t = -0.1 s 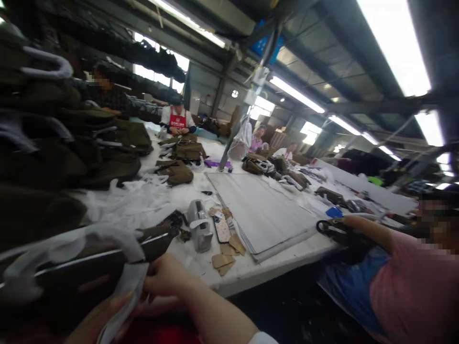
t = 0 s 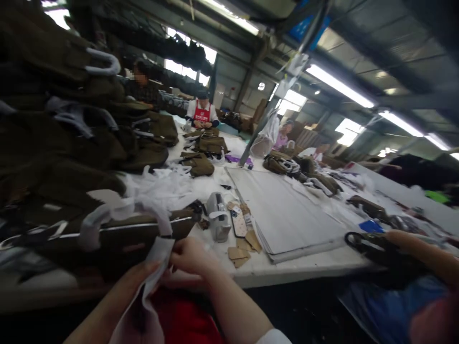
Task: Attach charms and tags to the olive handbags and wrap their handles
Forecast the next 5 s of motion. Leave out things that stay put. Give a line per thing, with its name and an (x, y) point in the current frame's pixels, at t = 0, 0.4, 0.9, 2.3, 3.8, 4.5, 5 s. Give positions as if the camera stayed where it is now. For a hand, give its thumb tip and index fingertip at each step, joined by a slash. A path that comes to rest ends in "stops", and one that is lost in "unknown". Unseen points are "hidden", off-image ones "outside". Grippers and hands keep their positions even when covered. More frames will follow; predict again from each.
white handle wrapping strip: (149, 277) (145, 286) (151, 276) (128, 280) hidden hidden (143, 279)
right hand: (170, 264)/(166, 267) (157, 246)/(166, 263) (149, 295)/(154, 290) (135, 266)/(138, 280) (230, 217)/(228, 222) (228, 234)/(227, 241) (195, 257)/(197, 264)

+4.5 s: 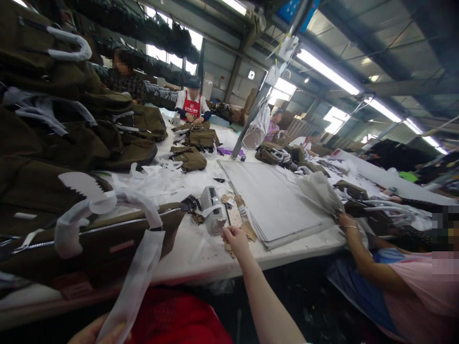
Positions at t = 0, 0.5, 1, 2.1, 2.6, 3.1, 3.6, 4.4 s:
white handle wrapping strip: hidden (138, 280) (130, 279) (126, 282) (124, 276) (119, 284) (124, 280) (124, 280)
right hand: (224, 227)/(223, 233) (192, 252)/(194, 259) (114, 331)/(120, 340) (114, 322)/(117, 328) (134, 308)/(120, 324) (128, 315)/(113, 326) (118, 330)/(109, 334) (121, 330)/outside

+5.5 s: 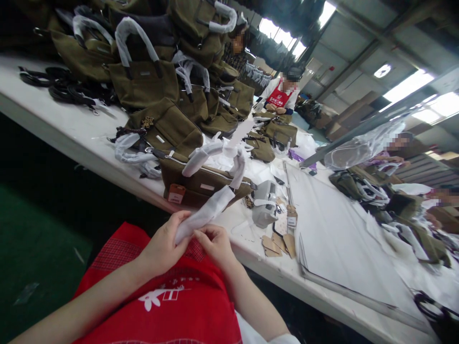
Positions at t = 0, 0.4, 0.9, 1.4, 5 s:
olive handbag with charm: (166, 127) (166, 127) (166, 127) (166, 127) (167, 204)
left hand: (187, 235)/(189, 216) (191, 224)/(188, 214) (197, 226)/(194, 222) (198, 229)/(197, 225) (184, 141)/(178, 140)
right hand: (196, 233)/(196, 242) (193, 236)/(197, 242) (192, 234)/(189, 239) (195, 232)/(192, 229) (214, 223)/(231, 189)

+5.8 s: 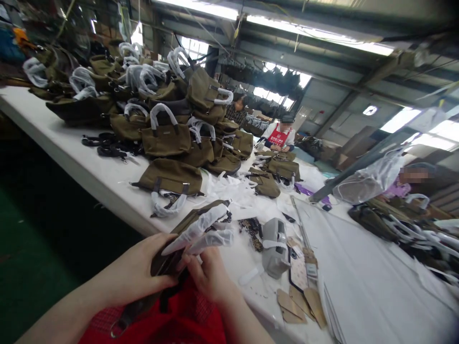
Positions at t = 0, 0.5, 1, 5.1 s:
olive handbag with charm: (172, 263) (175, 245) (175, 249) (183, 285)
right hand: (187, 257)/(180, 269) (197, 291)/(188, 279) (197, 263)/(190, 239) (255, 249)/(251, 247)

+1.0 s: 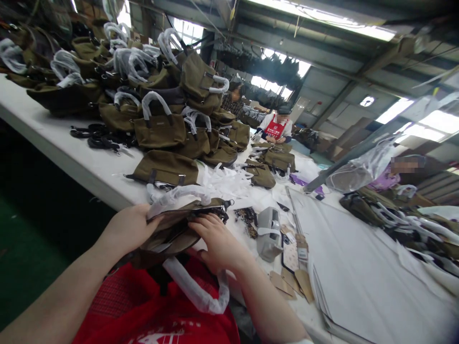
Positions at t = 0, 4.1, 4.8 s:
olive handbag with charm: (172, 237) (181, 269) (181, 274)
left hand: (162, 215)/(156, 220) (202, 215)/(202, 205) (233, 223)/(226, 228)
right hand: (194, 248)/(186, 226) (250, 235)/(247, 234) (247, 242)/(243, 238)

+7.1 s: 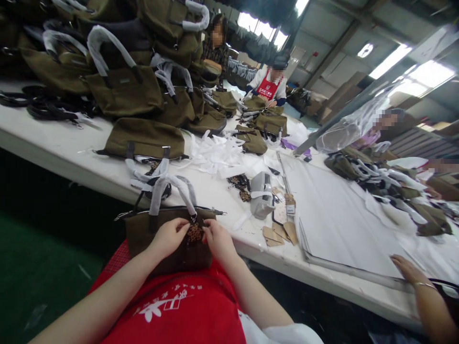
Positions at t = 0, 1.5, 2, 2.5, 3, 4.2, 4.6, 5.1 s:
gold and red ornamental charm: (194, 232) (188, 232) (191, 225) (188, 229) (187, 229) (184, 225) (185, 226) (187, 222)
left hand: (190, 225)/(190, 225) (189, 229)/(190, 223) (186, 220)/(186, 223) (187, 232)/(191, 225) (188, 223)/(189, 224) (184, 217)/(186, 222) (185, 221)/(188, 222) (189, 211)/(189, 218)
right hand: (205, 230)/(202, 225) (192, 226)/(192, 230) (194, 227)/(194, 220) (195, 224)/(190, 231) (196, 229)/(194, 236) (191, 224)/(191, 232) (190, 222)/(189, 229) (191, 217)/(193, 224)

